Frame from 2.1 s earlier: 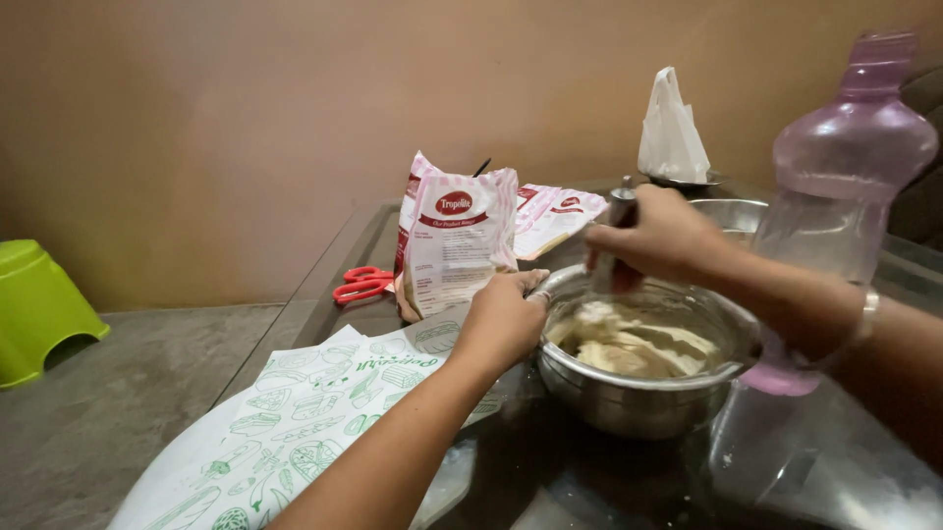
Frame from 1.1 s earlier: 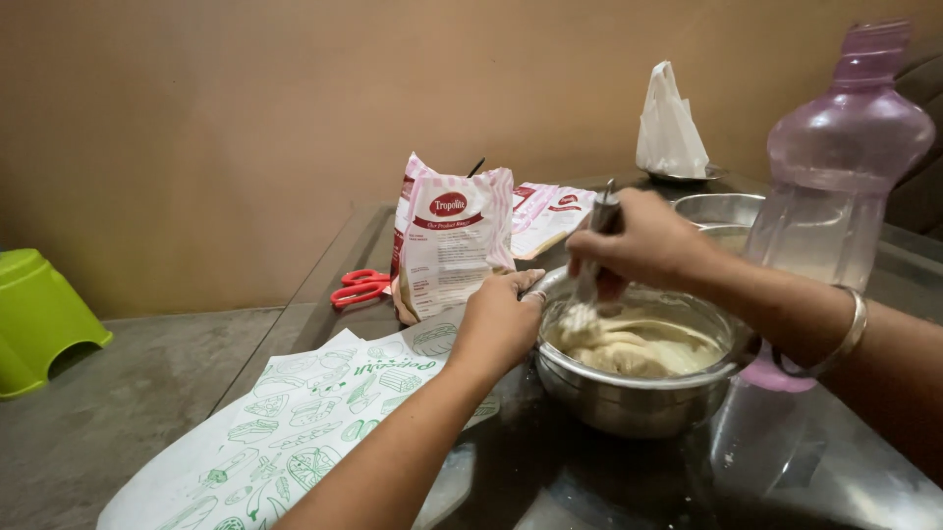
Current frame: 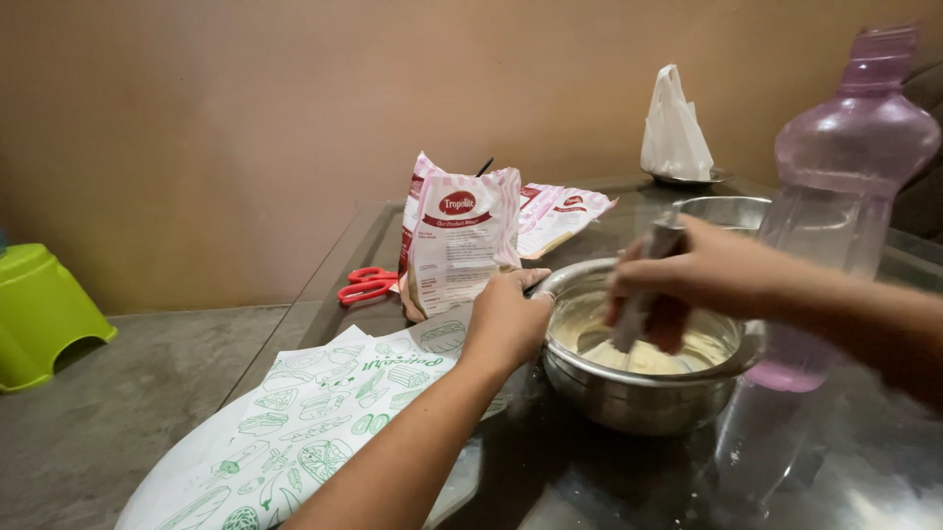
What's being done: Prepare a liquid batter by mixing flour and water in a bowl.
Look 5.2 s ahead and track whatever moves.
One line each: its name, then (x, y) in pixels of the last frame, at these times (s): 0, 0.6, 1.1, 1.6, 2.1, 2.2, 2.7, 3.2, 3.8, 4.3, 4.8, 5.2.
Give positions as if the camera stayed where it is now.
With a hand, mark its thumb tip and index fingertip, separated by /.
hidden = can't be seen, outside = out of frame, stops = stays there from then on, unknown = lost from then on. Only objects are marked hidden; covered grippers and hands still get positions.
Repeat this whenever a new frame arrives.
metal whisk: (637, 302) (606, 263) (702, 300) (605, 274) (686, 268) (653, 268) (692, 299) (601, 270) (695, 270) (633, 298) (646, 263) (612, 291)
right hand: (619, 276)/(626, 273) (585, 230)/(600, 252) (670, 287)/(684, 311) (592, 247)/(594, 272) (660, 249)/(670, 271) (624, 239)/(641, 260) (665, 272)/(679, 300) (581, 240)/(585, 266) (670, 258)/(680, 275) (600, 282)/(608, 307) (618, 232)/(633, 249) (587, 262)/(593, 288)

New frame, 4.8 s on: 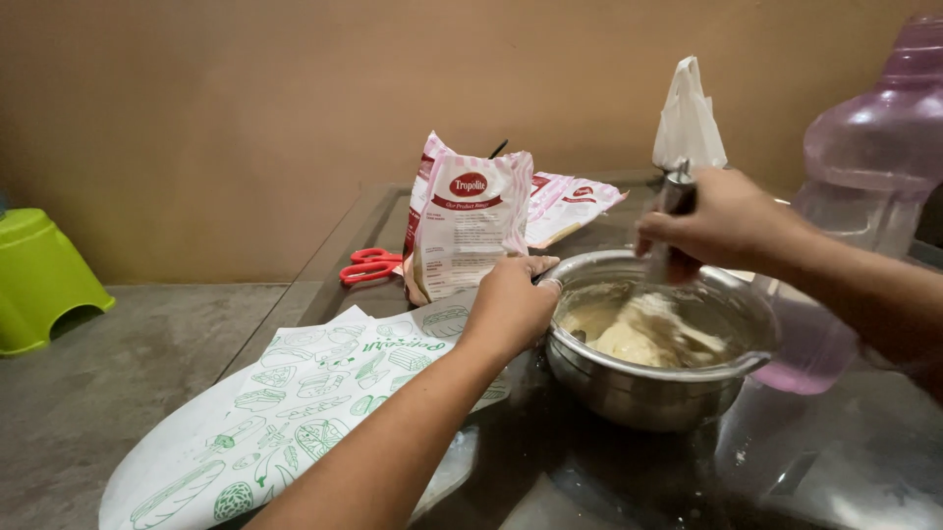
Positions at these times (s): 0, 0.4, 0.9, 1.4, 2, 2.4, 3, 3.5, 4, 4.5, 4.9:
metal whisk: (662, 258) (628, 285) (693, 265) (684, 286) (687, 270) (717, 247) (747, 219) (668, 287) (670, 275) (725, 235) (711, 242)
right hand: (635, 225)/(649, 243) (604, 253)/(608, 281) (669, 251)/(680, 269) (664, 263)/(665, 279) (675, 242)/(680, 271) (710, 205)/(703, 233) (788, 199)/(772, 212) (666, 249)/(669, 260) (663, 234)/(663, 253) (745, 160)/(733, 196) (725, 178)/(713, 206)

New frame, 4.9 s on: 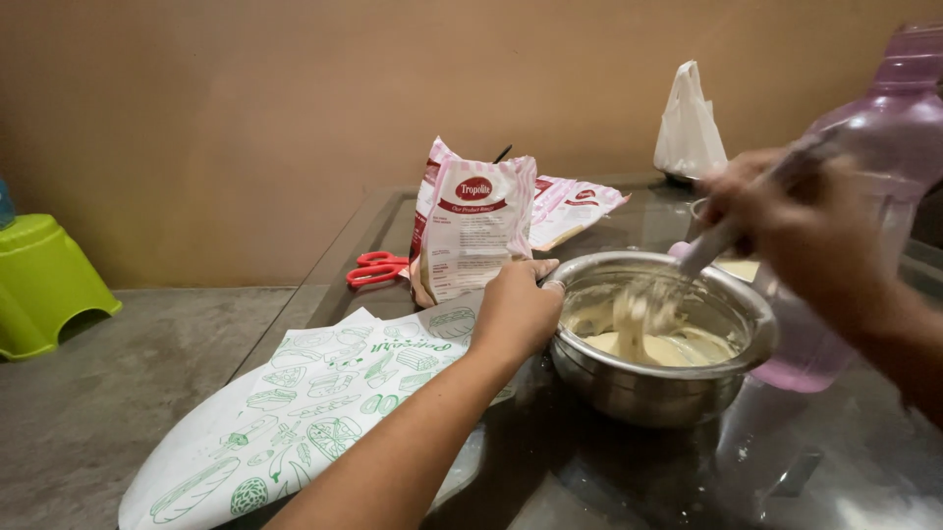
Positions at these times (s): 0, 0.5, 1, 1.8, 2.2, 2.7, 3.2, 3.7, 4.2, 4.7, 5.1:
metal whisk: (713, 240) (705, 220) (702, 302) (679, 303) (708, 250) (698, 301) (622, 263) (724, 270) (634, 294) (672, 253) (638, 294)
left hand: (554, 282)/(552, 263) (559, 282)/(557, 263) (560, 286)/(563, 265) (563, 281)/(561, 263) (567, 284)/(571, 264) (562, 281)/(566, 261) (559, 283)/(564, 263) (561, 283)/(567, 258) (562, 282)/(565, 261) stops
right hand: (727, 176)/(715, 204) (722, 169)/(715, 200) (672, 280)/(677, 311) (654, 262)/(661, 300) (678, 217)/(691, 236) (665, 268)/(671, 294) (609, 235)/(609, 259) (697, 254)/(707, 272) (610, 267)/(619, 294) (649, 229)/(666, 236) (612, 266)/(618, 293)

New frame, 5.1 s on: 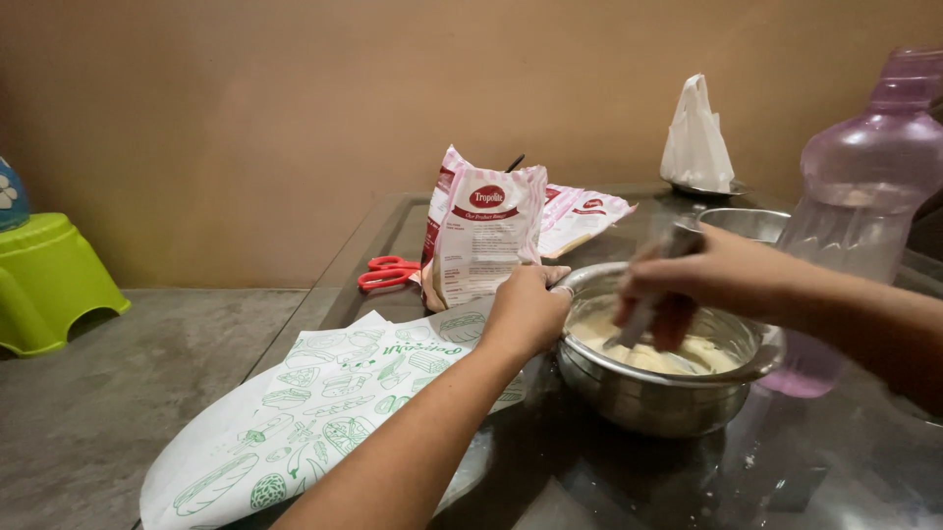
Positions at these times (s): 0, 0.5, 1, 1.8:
metal whisk: (645, 303) (712, 270) (655, 301) (714, 226)
steel mixing bowl with batter: (666, 352) (667, 349) (664, 349) (618, 339)
left hand: (566, 291)/(567, 271) (562, 291)/(570, 269) (564, 288)/(565, 269) (530, 285)/(537, 266)
right hand: (621, 275)/(625, 302) (685, 252)/(697, 265) (626, 278)/(632, 299) (721, 190)/(700, 214)

